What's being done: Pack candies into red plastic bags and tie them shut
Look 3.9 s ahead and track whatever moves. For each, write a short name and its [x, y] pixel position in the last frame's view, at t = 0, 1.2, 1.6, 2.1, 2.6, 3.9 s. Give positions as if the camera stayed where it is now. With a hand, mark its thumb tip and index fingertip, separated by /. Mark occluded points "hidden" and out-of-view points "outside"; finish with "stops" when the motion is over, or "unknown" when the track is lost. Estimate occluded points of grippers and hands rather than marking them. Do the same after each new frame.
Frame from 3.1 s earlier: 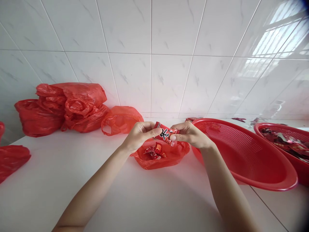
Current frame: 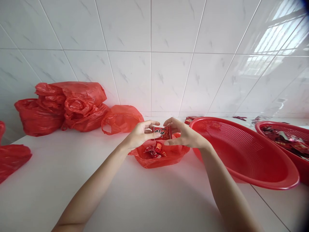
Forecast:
left hand: [162, 134]/[160, 125] [163, 135]/[164, 134] [162, 134]/[165, 134] [163, 130]/[165, 132] [163, 129]/[165, 130] [167, 141]/[166, 144]
right hand: [166, 144]/[164, 128] [167, 141]/[168, 140] [169, 143]/[170, 140] [168, 144]/[165, 142] [168, 134]/[166, 136] [171, 121]/[173, 124]

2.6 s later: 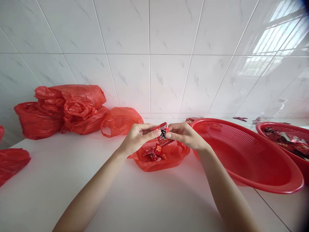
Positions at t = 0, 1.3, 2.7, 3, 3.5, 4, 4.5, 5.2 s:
red candy packet with black character: [164, 134] [165, 132] [164, 138] [163, 139] [167, 143] [167, 148] [167, 153] [167, 153]
red and white candy packet: hidden hidden hidden hidden hidden [156, 153] [156, 140] [159, 139]
left hand: [162, 132]/[164, 133] [167, 143]/[166, 146] [163, 133]/[157, 142] [161, 133]/[158, 140] [157, 142]/[159, 143] [149, 154]/[147, 154] [157, 136]/[154, 141] [160, 135]/[163, 135]
right hand: [168, 137]/[166, 138] [170, 123]/[173, 127] [165, 128]/[167, 133] [164, 131]/[165, 135] [166, 137]/[166, 140] [167, 151]/[163, 146] [159, 145]/[162, 147] [164, 143]/[166, 147]

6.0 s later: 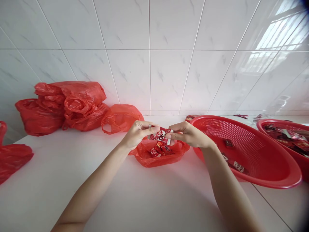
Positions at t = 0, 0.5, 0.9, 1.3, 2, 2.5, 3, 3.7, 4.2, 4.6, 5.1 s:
red and white candy packet: [161, 135] [162, 134] [162, 136] [164, 131] [164, 128] [164, 126] [164, 126] [165, 126] [163, 124] [163, 121] [158, 142]
left hand: [160, 129]/[163, 132] [160, 124]/[166, 130] [158, 124]/[166, 133] [159, 129]/[162, 124] [160, 134]/[161, 123] [159, 131]/[160, 120] [159, 131]/[160, 120] [157, 127]/[159, 122] [154, 124]/[157, 122] [154, 124]/[156, 120] [148, 138]/[148, 137]
right hand: [166, 139]/[169, 143] [169, 138]/[171, 144] [168, 139]/[172, 144] [170, 132]/[171, 141] [169, 140]/[168, 129] [169, 134]/[167, 130] [168, 132]/[165, 124] [169, 132]/[164, 127] [169, 133]/[169, 117] [170, 126]/[171, 117] [167, 142]/[162, 140]

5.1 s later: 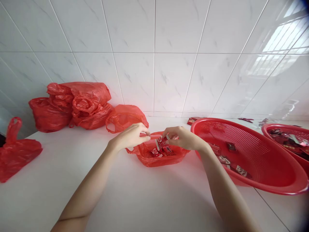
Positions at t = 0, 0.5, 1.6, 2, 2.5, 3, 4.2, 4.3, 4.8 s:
red plastic bag with candies: [160, 151] [158, 151] [158, 149] [156, 146] [162, 138] [167, 165] [166, 151] [163, 150] [168, 148]
left hand: [151, 137]/[151, 137] [133, 151]/[136, 147] [162, 128]/[165, 120] [161, 107]/[163, 106] [138, 114]/[139, 96] [163, 121]/[170, 123] [164, 142]/[169, 133] [163, 138]/[166, 136] [163, 139]/[166, 124]
right hand: [169, 142]/[164, 141] [185, 146]/[179, 142] [166, 129]/[168, 126] [162, 127]/[161, 123] [187, 111]/[189, 118] [167, 125]/[167, 123] [172, 116]/[172, 129] [174, 114]/[173, 126] [175, 113]/[173, 125]

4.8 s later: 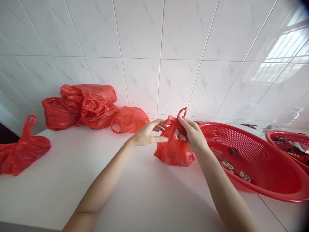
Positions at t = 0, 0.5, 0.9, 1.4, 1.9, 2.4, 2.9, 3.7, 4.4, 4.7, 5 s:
red plastic bag with candies: [174, 148] [173, 150] [172, 151] [171, 156] [171, 156] [164, 153] [163, 147] [159, 150] [167, 156] [168, 158] [162, 151]
left hand: [168, 140]/[171, 126] [172, 124]/[171, 120] [165, 122]/[167, 120] [170, 134]/[175, 131] [174, 137]/[173, 116] [172, 130]/[171, 123] [167, 122]/[166, 122] [152, 129]/[150, 128] [172, 131]/[176, 130] [175, 132]/[171, 130] [168, 122]/[164, 122]
right hand: [180, 116]/[178, 128] [175, 119]/[172, 129] [176, 119]/[174, 131] [180, 116]/[169, 125] [180, 117]/[168, 123] [178, 120]/[173, 127] [176, 125]/[173, 128] [186, 155]/[187, 163] [173, 126]/[172, 130] [172, 129]/[171, 130] [162, 146]/[162, 145]

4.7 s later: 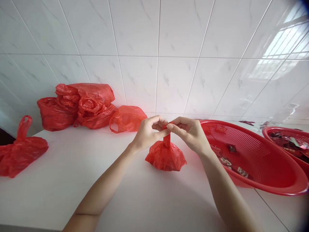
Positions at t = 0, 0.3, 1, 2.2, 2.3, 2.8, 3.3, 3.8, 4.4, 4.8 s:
red plastic bag with candies: [166, 155] [160, 149] [172, 142] [163, 154] [157, 150] [29, 160] [3, 168] [7, 169] stops
empty red plastic bag: [128, 119] [128, 119] [128, 119] [128, 119] [128, 119] [128, 119] [128, 119] [130, 120] [150, 122] [158, 133]
left hand: [173, 130]/[169, 128] [166, 120]/[162, 120] [175, 144]/[168, 144] [160, 122]/[160, 132] [154, 122]/[154, 133] [23, 129]/[23, 133] [30, 144]/outside [125, 125]/[122, 121] [144, 122]/[135, 121] [141, 132]/[142, 126]
right hand: [170, 126]/[169, 128] [160, 144]/[160, 143] [171, 118]/[170, 126] [156, 140]/[162, 145] [156, 143]/[154, 142] [176, 129]/[173, 126] [178, 130]/[174, 128] [171, 134]/[168, 134] [165, 132]/[162, 126] [172, 135]/[171, 119]

